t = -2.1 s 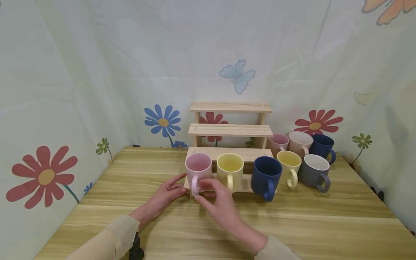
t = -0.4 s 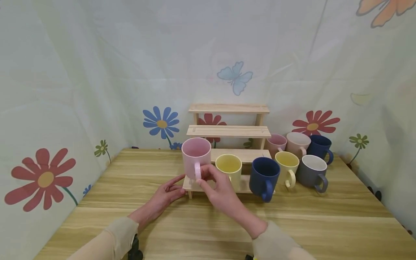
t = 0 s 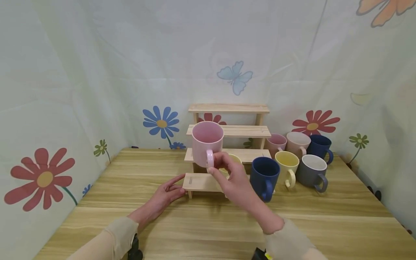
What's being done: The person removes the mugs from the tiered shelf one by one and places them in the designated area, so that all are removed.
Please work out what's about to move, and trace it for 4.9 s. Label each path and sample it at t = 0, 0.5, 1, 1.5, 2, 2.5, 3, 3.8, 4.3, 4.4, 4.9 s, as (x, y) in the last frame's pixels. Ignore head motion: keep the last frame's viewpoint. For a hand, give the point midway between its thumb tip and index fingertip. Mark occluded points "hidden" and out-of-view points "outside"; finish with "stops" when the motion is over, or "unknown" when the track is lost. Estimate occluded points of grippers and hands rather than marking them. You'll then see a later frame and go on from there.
pink mug: (207, 143) (241, 134) (276, 134) (298, 146) (301, 159) (298, 173) (293, 184) (290, 192) stops
right hand: (204, 165) (236, 157) (270, 157) (291, 166) (296, 178) (294, 189) (292, 199) (290, 206) stops

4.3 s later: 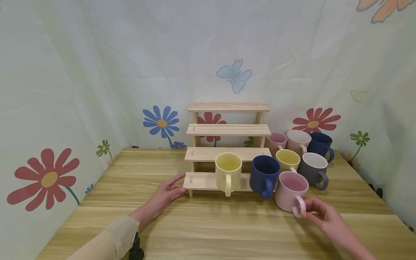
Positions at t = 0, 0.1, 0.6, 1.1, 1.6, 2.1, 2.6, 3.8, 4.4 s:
right hand: (293, 208) (292, 209) (291, 207) (292, 207) (300, 194) (294, 177) (268, 174) (227, 187) (222, 187)

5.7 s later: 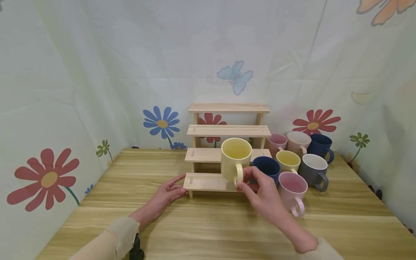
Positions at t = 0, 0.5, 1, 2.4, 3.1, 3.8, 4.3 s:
yellow mug: (236, 159) (262, 145) (301, 143) (323, 176) (319, 189) stops
right hand: (233, 179) (259, 166) (296, 164) (324, 193) (321, 203) (323, 206) (324, 209)

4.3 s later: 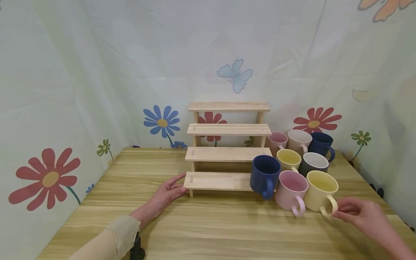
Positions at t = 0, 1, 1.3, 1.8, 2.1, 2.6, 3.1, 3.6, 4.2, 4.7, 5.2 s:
dark blue mug: (265, 174) (265, 174) (265, 174) (265, 174) (265, 174) (265, 174) (265, 174) (264, 174) (264, 174) (263, 174) (264, 165)
right hand: (325, 208) (326, 202) (326, 188) (307, 178) (295, 180) (273, 183) (263, 188) (261, 188) (261, 189) (266, 189) (271, 182)

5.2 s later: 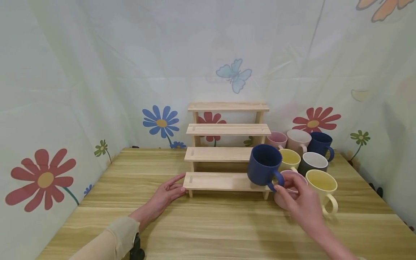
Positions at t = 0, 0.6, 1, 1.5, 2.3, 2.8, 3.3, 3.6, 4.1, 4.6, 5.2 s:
dark blue mug: (264, 165) (294, 150) (313, 149) (336, 149) (352, 159) (352, 167) (350, 175) (350, 180) (350, 185) stops
right hand: (271, 182) (300, 171) (320, 170) (343, 171) (362, 177) (363, 183) (359, 190) (358, 193) (360, 197) (359, 199) (357, 197)

